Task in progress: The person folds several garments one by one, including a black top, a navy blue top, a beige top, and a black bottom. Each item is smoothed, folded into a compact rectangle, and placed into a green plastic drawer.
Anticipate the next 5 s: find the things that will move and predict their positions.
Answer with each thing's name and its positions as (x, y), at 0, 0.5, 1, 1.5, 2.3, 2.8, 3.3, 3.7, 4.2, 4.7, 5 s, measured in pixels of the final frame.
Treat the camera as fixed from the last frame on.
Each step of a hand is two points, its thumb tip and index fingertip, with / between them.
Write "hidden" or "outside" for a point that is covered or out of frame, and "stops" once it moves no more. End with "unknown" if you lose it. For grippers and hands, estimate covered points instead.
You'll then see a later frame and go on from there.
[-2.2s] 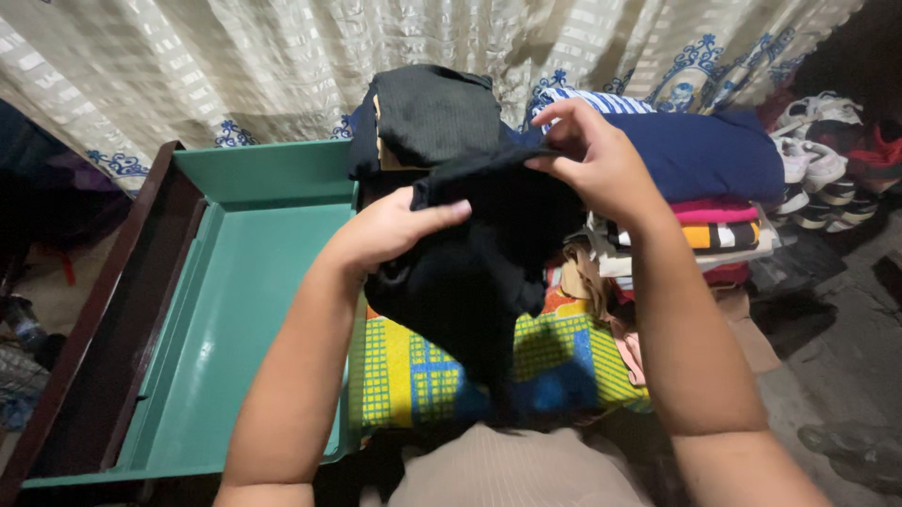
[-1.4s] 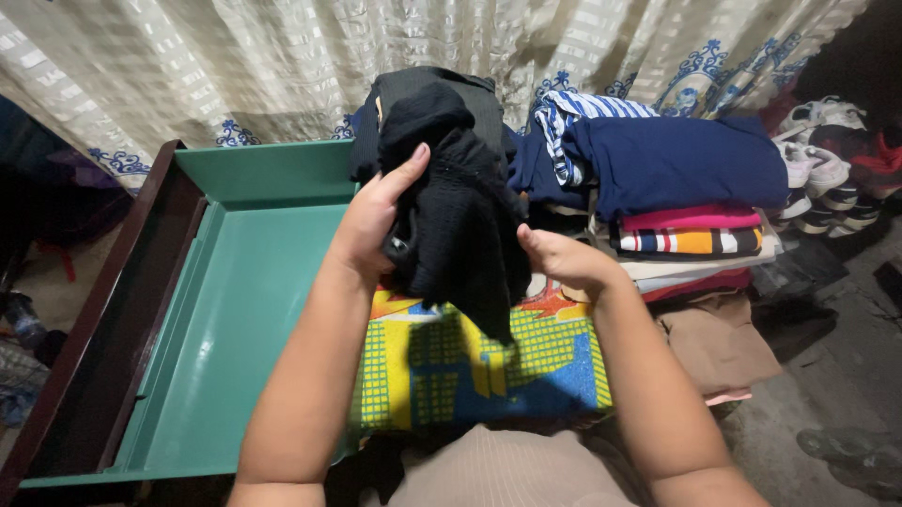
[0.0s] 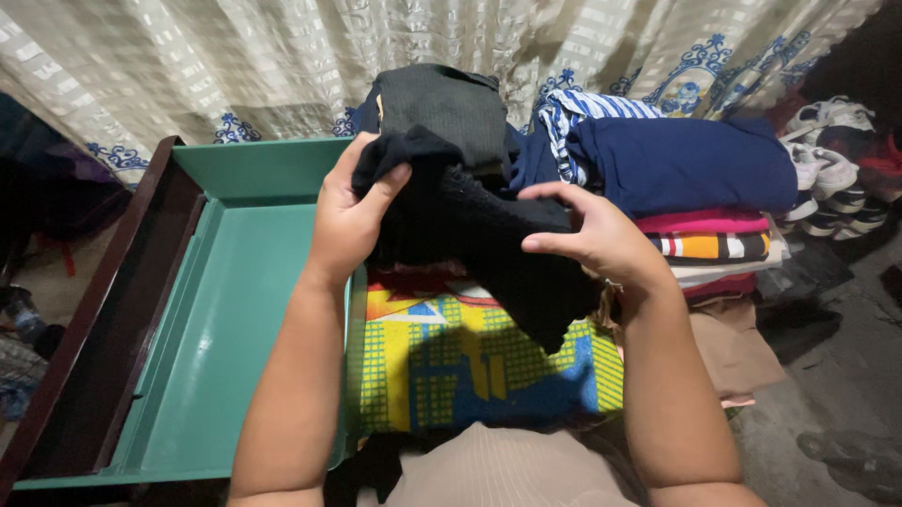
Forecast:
black knit garment: (476, 232) (457, 265) (508, 293) (492, 236) (471, 294) (535, 215) (477, 241) (461, 227) (414, 223) (401, 198) (375, 180)
left hand: (412, 164)/(407, 152) (482, 175)/(468, 158) (429, 153)/(393, 124) (469, 230)/(491, 232) (501, 251)/(482, 239) (457, 220)/(466, 235) (412, 212)/(478, 203) (430, 206)/(449, 200) (387, 201)/(422, 192) (360, 180)/(379, 172) (363, 210)/(388, 192)
right hand: (535, 249)/(531, 212) (504, 300)/(488, 265) (545, 246)/(513, 222) (533, 268)/(510, 194) (499, 302)/(493, 190) (557, 193)/(610, 133) (490, 204)/(474, 193) (499, 189)/(510, 150) (427, 209)/(457, 141) (425, 195)/(419, 177) (404, 177)/(405, 157)

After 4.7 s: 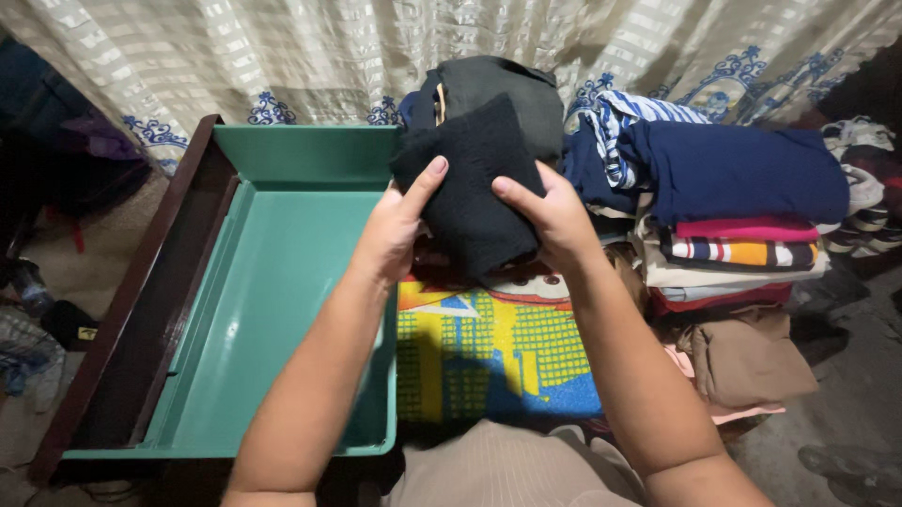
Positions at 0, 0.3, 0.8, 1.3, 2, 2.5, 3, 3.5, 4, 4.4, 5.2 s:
black knit garment: (471, 186) (447, 166) (382, 170) (342, 140) (336, 159) (343, 182) (368, 202) stops
dark gray ribbed garment: (507, 93) (507, 93) (507, 93) (507, 93) (507, 93) (507, 93) (507, 93) (507, 93) (507, 93) (507, 93) (482, 113)
left hand: (436, 165)/(445, 160) (441, 194)/(457, 179) (372, 187)/(385, 173) (333, 159)/(337, 149) (318, 169)/(321, 174) (330, 181)/(326, 187) (350, 203)/(360, 209) (378, 210)/(359, 183) (389, 218)/(375, 192) (379, 203)/(361, 177) (355, 170)/(361, 163)
right hand: (501, 184)/(490, 166) (481, 165)/(477, 145) (468, 162)/(477, 135) (429, 200)/(428, 184) (492, 76)/(495, 50) (457, 109)/(464, 78) (455, 116)/(461, 81) (456, 117)/(461, 82) (453, 122)/(459, 86) (445, 128)/(457, 78) (489, 133)/(467, 84)

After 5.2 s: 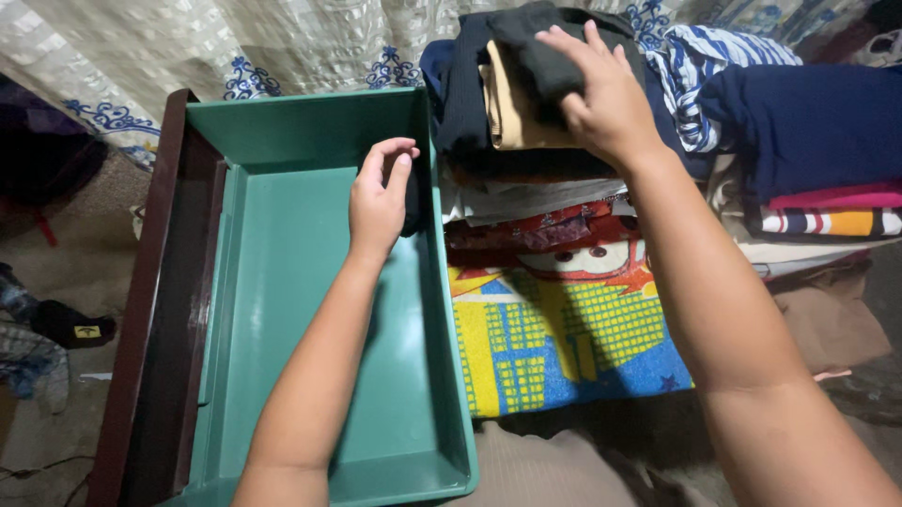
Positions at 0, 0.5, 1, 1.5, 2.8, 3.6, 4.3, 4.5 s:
dark gray ribbed garment: (550, 68) (649, 34) (384, 176) (344, 180) (390, 200) (394, 242) stops
beige folded top: (514, 110) (514, 110) (514, 110) (514, 110) (514, 110) (564, 52) (530, 4) (386, 114)
left hand: (404, 156)/(408, 145) (420, 150)/(451, 152) (340, 107)/(406, 115) (308, 158)/(334, 152) (377, 160)/(325, 153) (403, 129)/(359, 117) (383, 83)/(435, 111) (316, 64)/(398, 59)
right hand: (573, 98)/(546, 33) outside (439, 230)/(384, 184) (467, 190)/(451, 167) (536, 152)/(558, 49) (584, 73)/(570, 34) outside (457, 125)/(411, 69)

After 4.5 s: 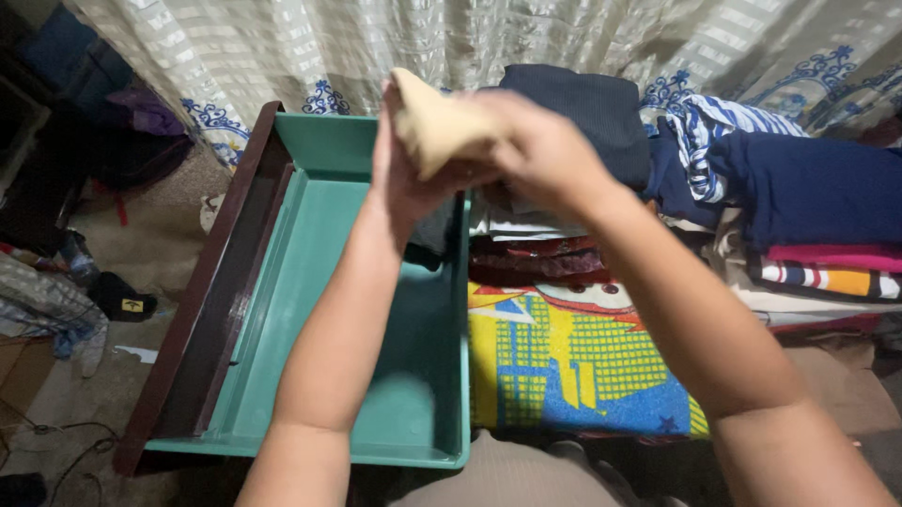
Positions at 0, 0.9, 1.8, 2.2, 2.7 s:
beige folded top: (444, 127) (417, 181) (431, 197) stops
left hand: (395, 93)/(455, 97) (372, 164)/(405, 156) (423, 213)/(397, 175) (435, 217)/(407, 169) (441, 211)/(417, 177)
right hand: (494, 147)/(466, 102) (430, 183)/(472, 112) (515, 209)/(509, 177) (541, 178)/(555, 124) (532, 192)/(551, 114)

